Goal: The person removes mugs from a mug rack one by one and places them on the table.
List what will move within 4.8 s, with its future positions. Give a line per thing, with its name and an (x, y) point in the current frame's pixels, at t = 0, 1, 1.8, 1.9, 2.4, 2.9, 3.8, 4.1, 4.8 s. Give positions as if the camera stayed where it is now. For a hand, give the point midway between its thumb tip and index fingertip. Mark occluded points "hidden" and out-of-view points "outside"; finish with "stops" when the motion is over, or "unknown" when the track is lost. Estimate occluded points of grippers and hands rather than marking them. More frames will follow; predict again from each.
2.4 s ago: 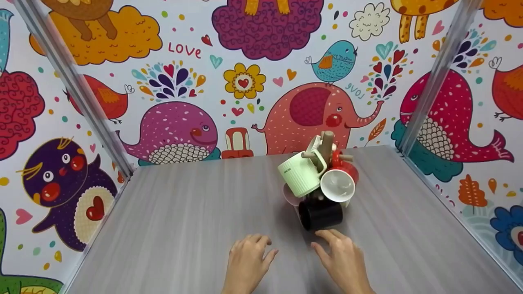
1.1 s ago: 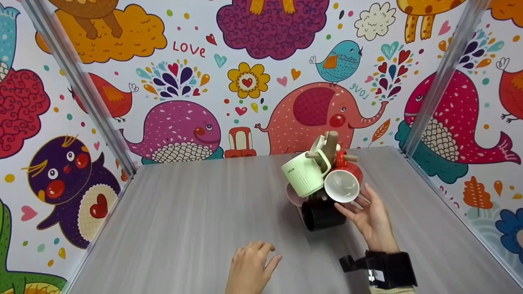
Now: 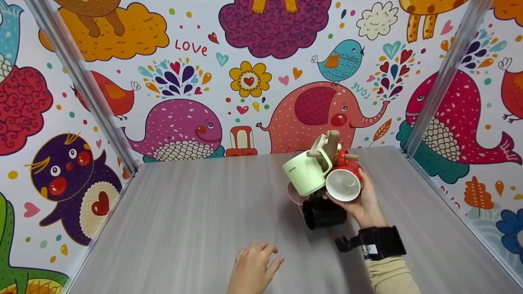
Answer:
red mug with white inside: (345, 180) (348, 176) (359, 176) (359, 177) (362, 179) (366, 182) (365, 189) (366, 192) (361, 198)
right hand: (353, 172) (358, 169) (369, 170) (370, 170) (375, 173) (377, 177) (376, 183) (376, 185) (369, 190)

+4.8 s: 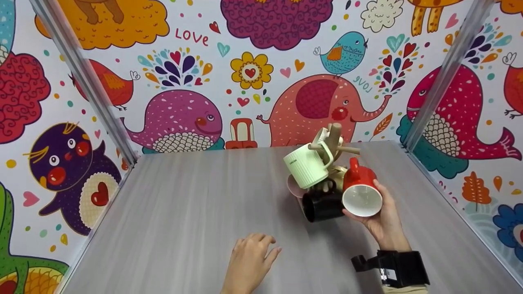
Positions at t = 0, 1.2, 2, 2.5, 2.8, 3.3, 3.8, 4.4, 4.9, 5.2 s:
red mug with white inside: (361, 191) (352, 198) (346, 207) (342, 210) (340, 213) (330, 220) (326, 227) (323, 233) stops
left hand: (278, 252) (278, 249) (282, 244) (281, 242) (283, 238) (293, 229) (300, 231) (310, 243) (311, 243) (306, 242)
right hand: (369, 183) (357, 190) (350, 198) (345, 198) (345, 200) (336, 205) (327, 211) (321, 216) stops

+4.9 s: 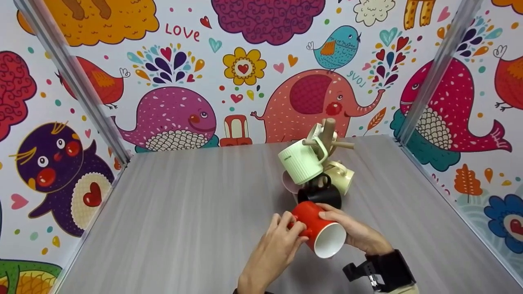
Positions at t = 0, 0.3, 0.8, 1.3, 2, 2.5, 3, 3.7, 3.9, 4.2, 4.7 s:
red mug with white inside: (319, 229) (316, 229) (310, 223) (307, 222) (302, 216) (292, 211) (284, 209) (268, 194) (265, 193) (263, 192) (255, 191)
left hand: (307, 239) (301, 238) (293, 235) (288, 235) (282, 231) (272, 226) (267, 222) (255, 218) (253, 218) (250, 217) (244, 217)
right hand: (317, 212) (316, 211) (313, 206) (312, 206) (316, 204) (326, 203) (327, 202) stops

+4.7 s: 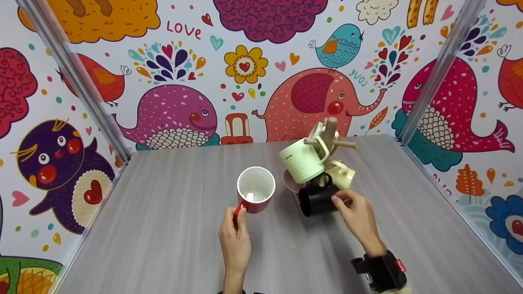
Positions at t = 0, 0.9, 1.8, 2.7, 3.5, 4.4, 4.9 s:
red mug with white inside: (256, 190) (239, 196) (227, 201) (221, 204) (217, 208) stops
left hand: (244, 216) (234, 220) (223, 223) (217, 224) (214, 227) stops

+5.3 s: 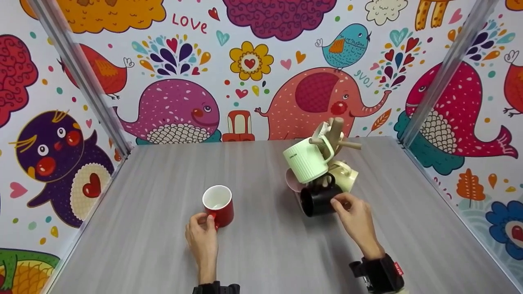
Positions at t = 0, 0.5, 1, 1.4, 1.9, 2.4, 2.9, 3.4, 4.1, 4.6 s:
left hand: (207, 220) (224, 213) (237, 211) (244, 215) (253, 223) (257, 229) (258, 229) (254, 230) stops
right hand: (331, 204) (331, 204) (330, 203) (330, 202) (331, 194) (335, 181) (340, 164) (333, 156) (326, 154) (326, 149)

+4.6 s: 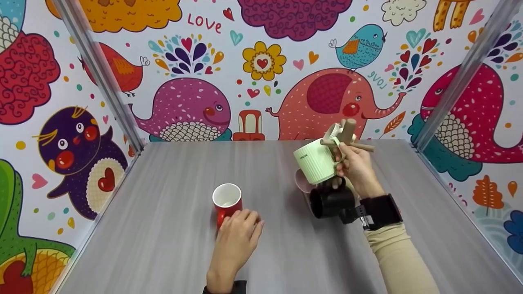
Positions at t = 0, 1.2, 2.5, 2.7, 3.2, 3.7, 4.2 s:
pale green ribbed mug: (315, 162) (310, 153) (305, 161) (307, 163) (313, 171) (325, 184) (335, 194)
right hand: (337, 151) (336, 151) (337, 165) (339, 168) (347, 177) (361, 192) (372, 202)

